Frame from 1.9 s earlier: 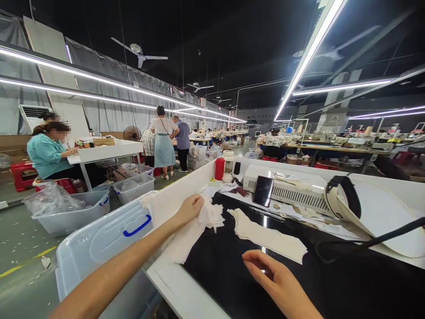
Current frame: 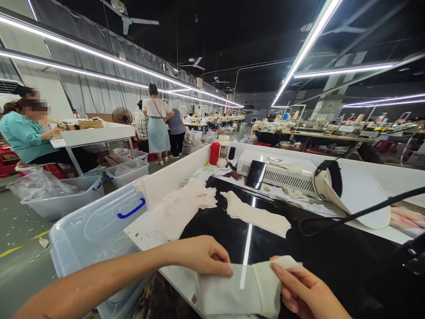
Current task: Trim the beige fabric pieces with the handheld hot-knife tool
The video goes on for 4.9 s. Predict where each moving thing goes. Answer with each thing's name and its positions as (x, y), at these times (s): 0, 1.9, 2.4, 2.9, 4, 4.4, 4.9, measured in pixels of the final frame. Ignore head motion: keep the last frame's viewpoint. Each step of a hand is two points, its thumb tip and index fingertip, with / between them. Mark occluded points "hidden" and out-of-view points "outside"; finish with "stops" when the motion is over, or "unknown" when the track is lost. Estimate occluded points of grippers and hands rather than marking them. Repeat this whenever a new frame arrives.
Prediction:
beige fabric piece: (244, 288) (227, 254) (232, 257) (228, 256) (232, 255) (232, 253) (231, 248)
black handheld hot-knife tool: hidden outside (416, 264) (368, 285) (364, 278) stops
left hand: (233, 277)/(227, 281) (242, 285)/(250, 277) (252, 297)/(252, 291) (253, 296)/(247, 306) (266, 304)/(260, 307) (266, 300)/(264, 304) (265, 295)/(266, 294)

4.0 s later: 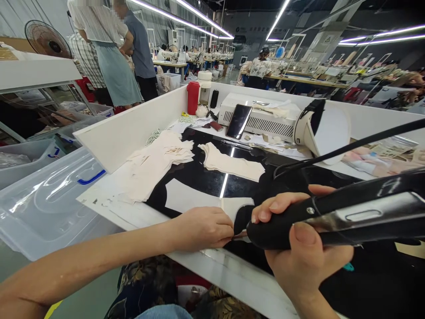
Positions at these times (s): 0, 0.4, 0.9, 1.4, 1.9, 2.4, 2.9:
left hand: (234, 237)/(228, 239) (233, 235)/(232, 237) (233, 230)/(234, 230) (230, 230)/(233, 232) (229, 245)/(233, 233) stops

